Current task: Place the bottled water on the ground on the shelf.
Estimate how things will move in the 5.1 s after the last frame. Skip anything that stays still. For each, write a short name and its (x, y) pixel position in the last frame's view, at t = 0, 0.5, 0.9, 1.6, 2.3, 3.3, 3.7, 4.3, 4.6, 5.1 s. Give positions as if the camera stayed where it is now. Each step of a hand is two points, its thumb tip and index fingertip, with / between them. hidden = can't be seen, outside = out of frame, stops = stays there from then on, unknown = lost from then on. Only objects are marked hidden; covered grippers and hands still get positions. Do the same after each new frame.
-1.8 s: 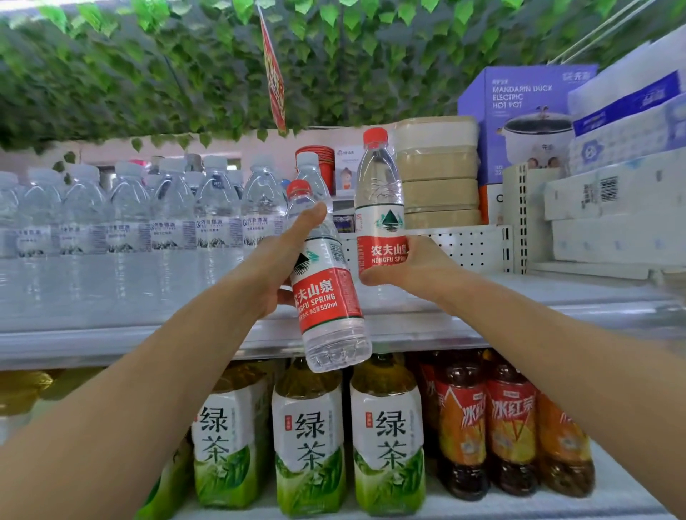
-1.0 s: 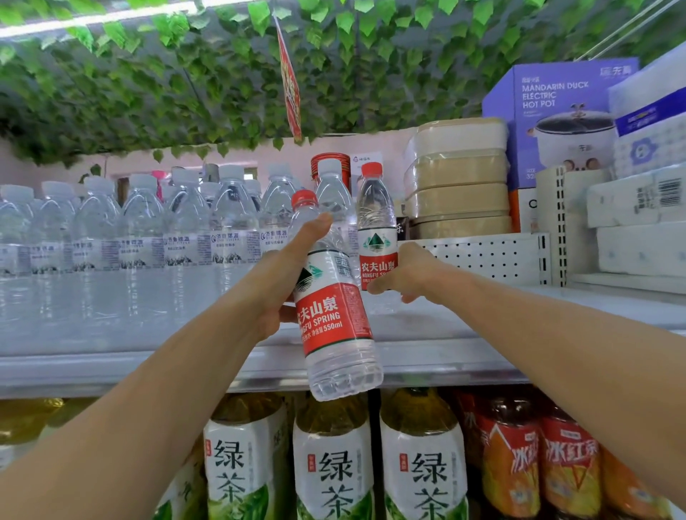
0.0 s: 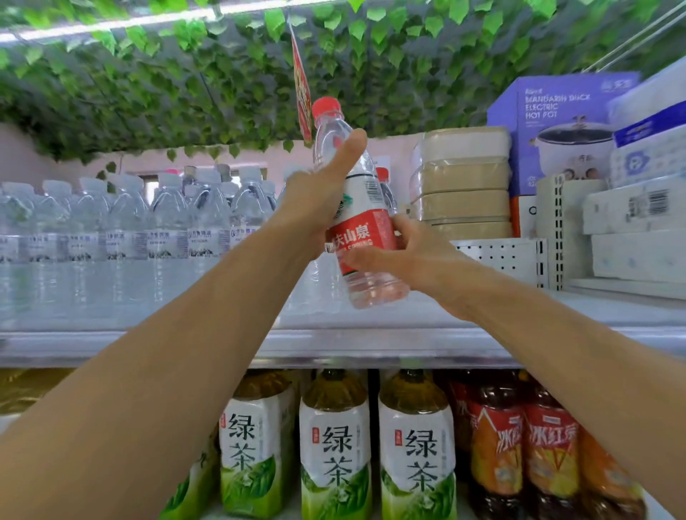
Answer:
red-capped Nongfu Spring water bottle: (357, 209) (398, 231) (389, 234) (382, 238) (390, 217) stops
left hand: (367, 131)/(353, 174) (357, 212)/(339, 172) (361, 282)/(340, 207) (359, 282)/(341, 211) outside/(455, 502) unknown
right hand: (338, 261)/(351, 236) (389, 279)/(400, 255) (380, 280)/(388, 258) (368, 282)/(378, 267) outside unknown

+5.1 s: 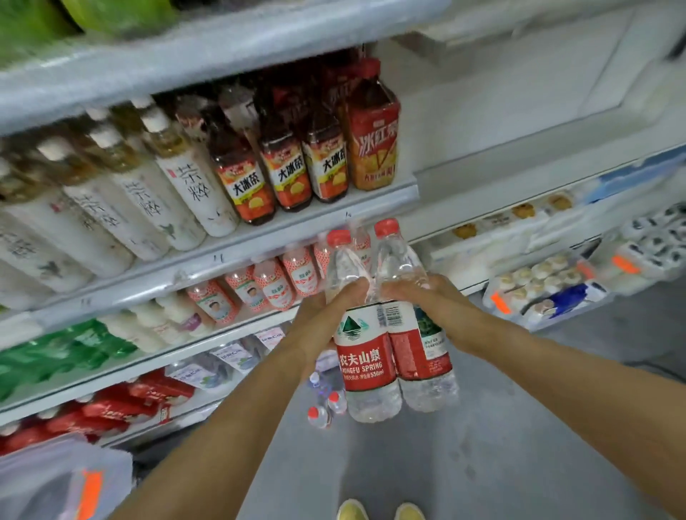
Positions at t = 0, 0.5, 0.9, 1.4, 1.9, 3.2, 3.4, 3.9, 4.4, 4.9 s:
red-capped Nongfu Spring water bottle: (413, 318) (344, 46) hidden hidden hidden outside outside outside hidden hidden
red-capped Nongfu Spring water bottle: (361, 329) (251, 121) outside outside outside outside outside outside hidden outside
left hand: (371, 279)/(366, 294) outside/(264, 36) unknown
right hand: (381, 289)/(377, 290) outside unknown

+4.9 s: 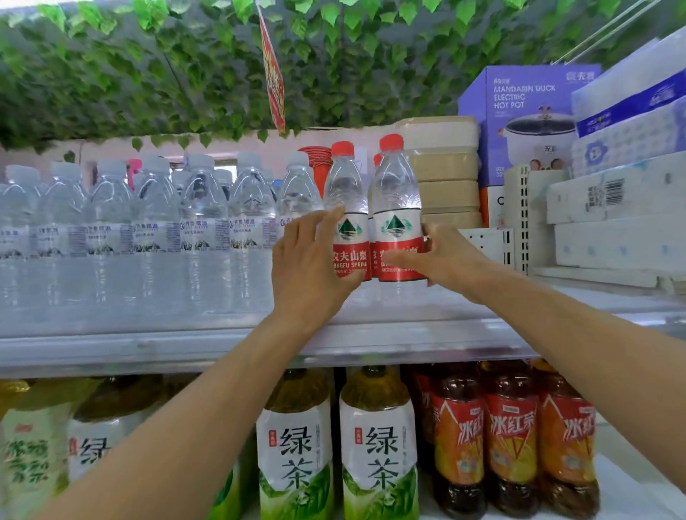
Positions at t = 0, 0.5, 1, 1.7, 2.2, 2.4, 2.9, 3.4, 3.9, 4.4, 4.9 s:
left hand: (363, 268)/(338, 206) (362, 276)/(333, 207) (363, 277)/(333, 207) (362, 274)/(338, 222) outside/(456, 474) outside outside unknown
right hand: (379, 256)/(385, 241) (373, 275)/(383, 245) (379, 287)/(392, 237) (394, 283)/(396, 265) (545, 484)/(529, 475) outside outside outside outside outside outside

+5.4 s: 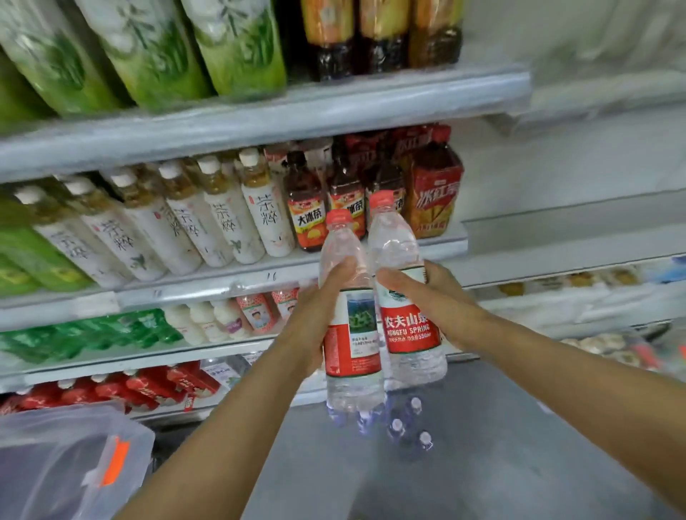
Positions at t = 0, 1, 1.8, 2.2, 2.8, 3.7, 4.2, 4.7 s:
red-capped Nongfu Spring water bottle: (403, 292) hidden outside outside hidden hidden hidden hidden
red-capped Nongfu Spring water bottle: (349, 316) outside outside outside outside outside outside outside

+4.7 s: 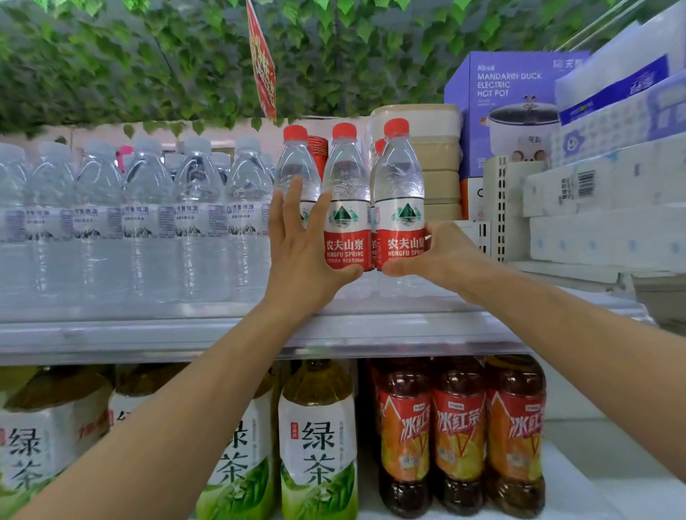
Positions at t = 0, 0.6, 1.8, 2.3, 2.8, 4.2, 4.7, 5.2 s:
red-capped Nongfu Spring water bottle: (400, 210) (393, 210) hidden hidden hidden hidden (415, 165) (415, 165)
white-capped purple Ganten water bottle: hidden hidden outside outside outside outside outside (619, 423)
white-capped purple Ganten water bottle: hidden hidden outside outside outside outside outside (454, 437)
left hand: (362, 263)/(323, 188) (361, 266)/(325, 190) outside outside outside outside outside (515, 321)/(498, 353)
right hand: (377, 272)/(389, 240) (380, 287)/(379, 252) outside outside outside outside outside (553, 294)/(569, 328)

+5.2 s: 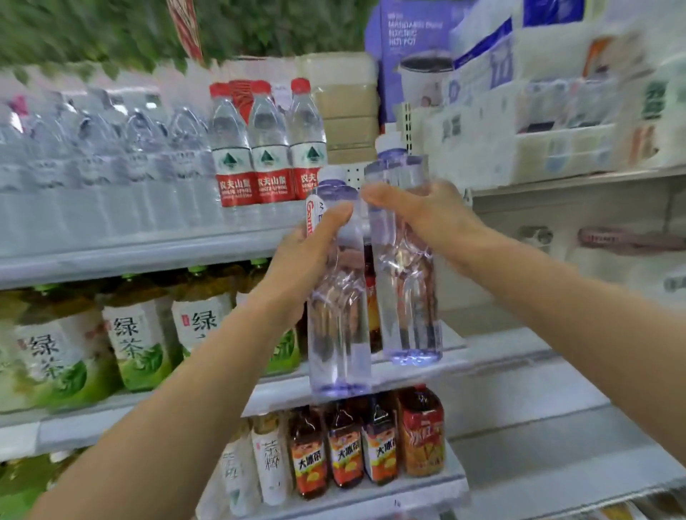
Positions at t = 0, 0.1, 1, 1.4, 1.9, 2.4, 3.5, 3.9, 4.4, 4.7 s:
white-capped purple Ganten water bottle: (402, 252) (397, 218) (371, 125) (362, 147) (349, 145) (354, 147) (342, 155) (350, 108) hidden hidden
white-capped purple Ganten water bottle: (338, 284) (325, 255) (315, 208) (315, 209) (316, 210) (316, 212) (313, 209) (322, 115) (347, 149) (345, 151)
left hand: (348, 205)/(354, 231) (336, 173)/(334, 197) (310, 136)/(328, 169) (309, 135)/(333, 166) (307, 133)/(330, 164) (308, 135)/(332, 172) (313, 133)/(323, 176) (340, 39)/(321, 76) (332, 172)/(324, 136) (342, 191)/(338, 165)
right hand: (364, 188)/(379, 208) (354, 151)/(370, 173) (341, 69)/(384, 72) (347, 137)/(358, 130) (323, 158)/(348, 146) (340, 167)/(350, 156) (334, 167)/(359, 154) (300, 155)/(330, 146) (332, 174)/(336, 161) (335, 176)/(342, 161)

